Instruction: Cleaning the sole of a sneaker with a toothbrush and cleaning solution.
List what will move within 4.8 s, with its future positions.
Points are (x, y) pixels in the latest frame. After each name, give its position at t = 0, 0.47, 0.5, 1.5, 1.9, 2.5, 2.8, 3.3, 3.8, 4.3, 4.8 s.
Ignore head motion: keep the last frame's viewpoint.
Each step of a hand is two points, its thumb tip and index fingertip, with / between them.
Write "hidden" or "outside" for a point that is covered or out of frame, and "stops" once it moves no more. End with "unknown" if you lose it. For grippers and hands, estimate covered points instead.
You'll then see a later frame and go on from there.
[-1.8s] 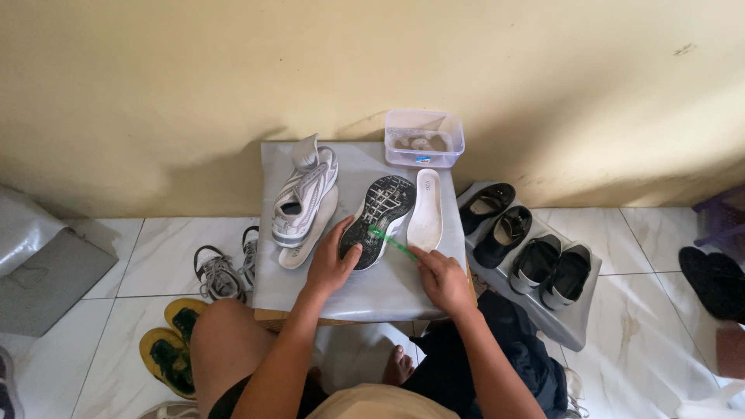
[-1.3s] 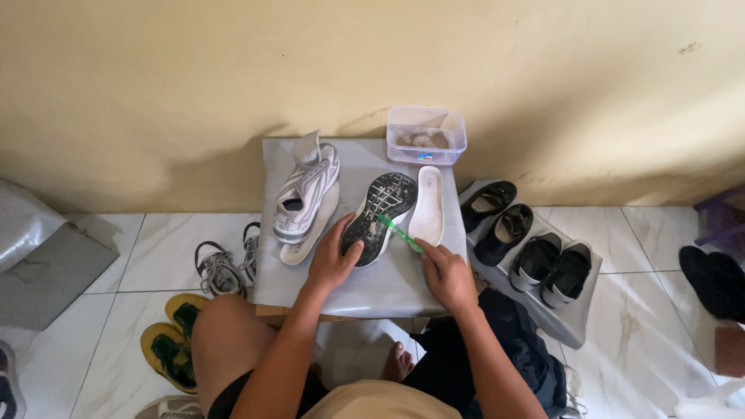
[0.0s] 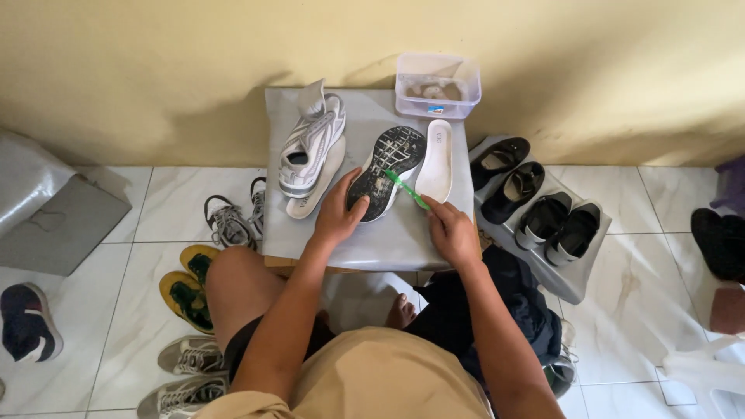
green toothbrush: (409, 191) (405, 192) (405, 193) (401, 197) (399, 200) (411, 189) (411, 189) (408, 190) (396, 202) (406, 192) (410, 189)

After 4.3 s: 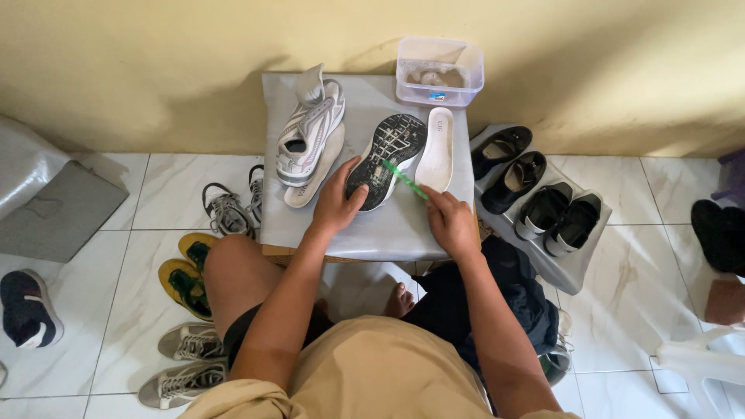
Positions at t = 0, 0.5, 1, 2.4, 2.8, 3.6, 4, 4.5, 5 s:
green toothbrush: (407, 182) (411, 178) (396, 192) (408, 180) (405, 182) (398, 189) (397, 192) (413, 178) (411, 177)

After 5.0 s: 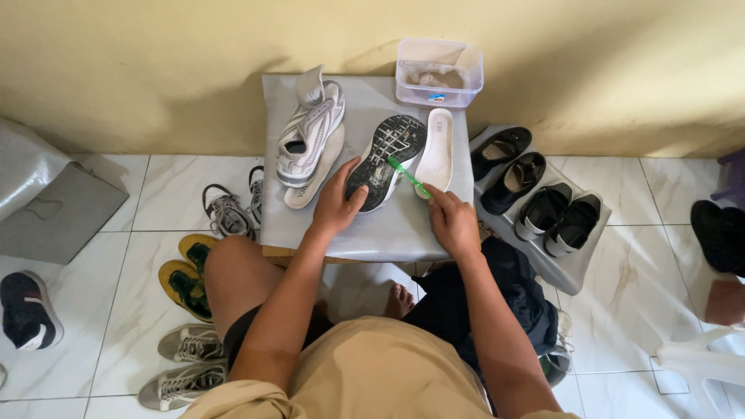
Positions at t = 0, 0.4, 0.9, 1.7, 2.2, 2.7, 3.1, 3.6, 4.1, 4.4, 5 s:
green toothbrush: (411, 178) (408, 181) (399, 191) (405, 185) (412, 179) (399, 190) (399, 191) (411, 181) (406, 182) (414, 179) (403, 185)
right hand: (432, 204)/(422, 186) (429, 206)/(419, 189) (421, 210)/(412, 196) (426, 206)/(418, 191) (432, 204)/(422, 186) (421, 212)/(410, 196) (422, 211)/(411, 197) (430, 205)/(421, 188) (426, 206)/(418, 190) (433, 203)/(424, 185) (426, 206)/(418, 192)

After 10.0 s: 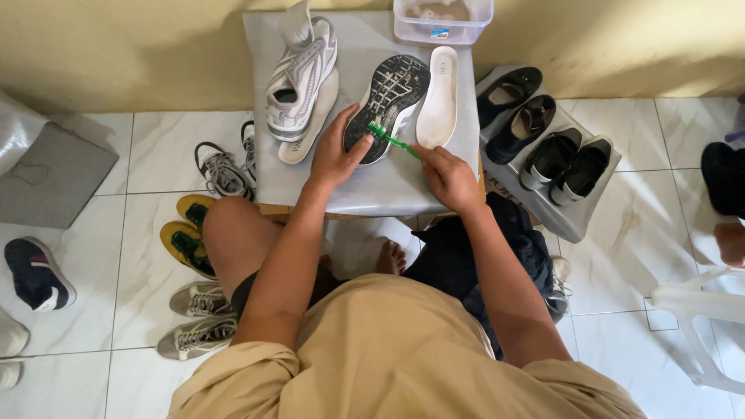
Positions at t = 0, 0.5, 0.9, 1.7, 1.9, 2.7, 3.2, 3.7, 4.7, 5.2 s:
green toothbrush: (398, 143) (397, 140) (399, 137) (400, 138) (406, 133) (401, 139) (409, 133) (413, 128) (405, 135) (415, 127)
right hand: (427, 164)/(411, 148) (428, 162)/(411, 146) (431, 158)/(416, 143) (431, 160)/(416, 145) (434, 157)/(420, 142) (429, 160)/(416, 144) (436, 157)/(422, 139) (439, 153)/(426, 135) (432, 157)/(421, 142) (440, 152)/(427, 134)

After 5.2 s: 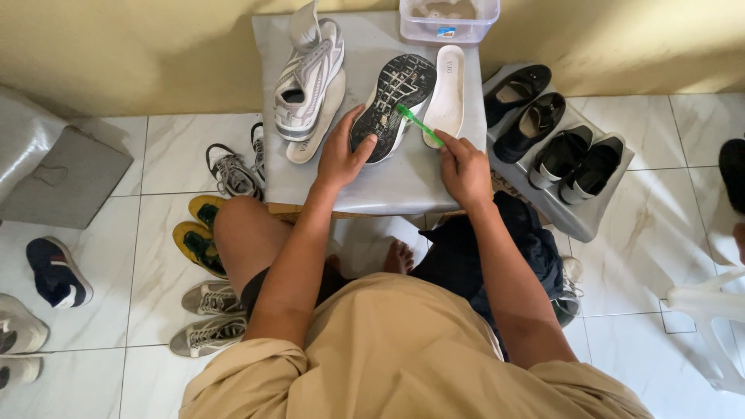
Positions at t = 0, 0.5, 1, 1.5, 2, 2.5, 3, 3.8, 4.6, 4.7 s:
green toothbrush: (420, 125) (406, 140) (413, 132) (411, 134) (416, 129) (412, 132) (422, 124) (418, 128) (428, 124) (413, 134)
left hand: (376, 139)/(362, 105) (375, 139)/(349, 98) (376, 140)/(360, 109) (375, 139)/(360, 109) (374, 139)/(357, 113) (373, 137)/(358, 113) (372, 135)/(356, 119) stops
right hand: (445, 150)/(433, 131) (434, 160)/(422, 147) (438, 153)/(427, 138) (436, 155)/(425, 140) (441, 151)/(431, 136) (437, 155)/(425, 140) (445, 149)/(436, 133) (442, 151)/(431, 135) (447, 146)/(439, 129) (438, 153)/(427, 137)

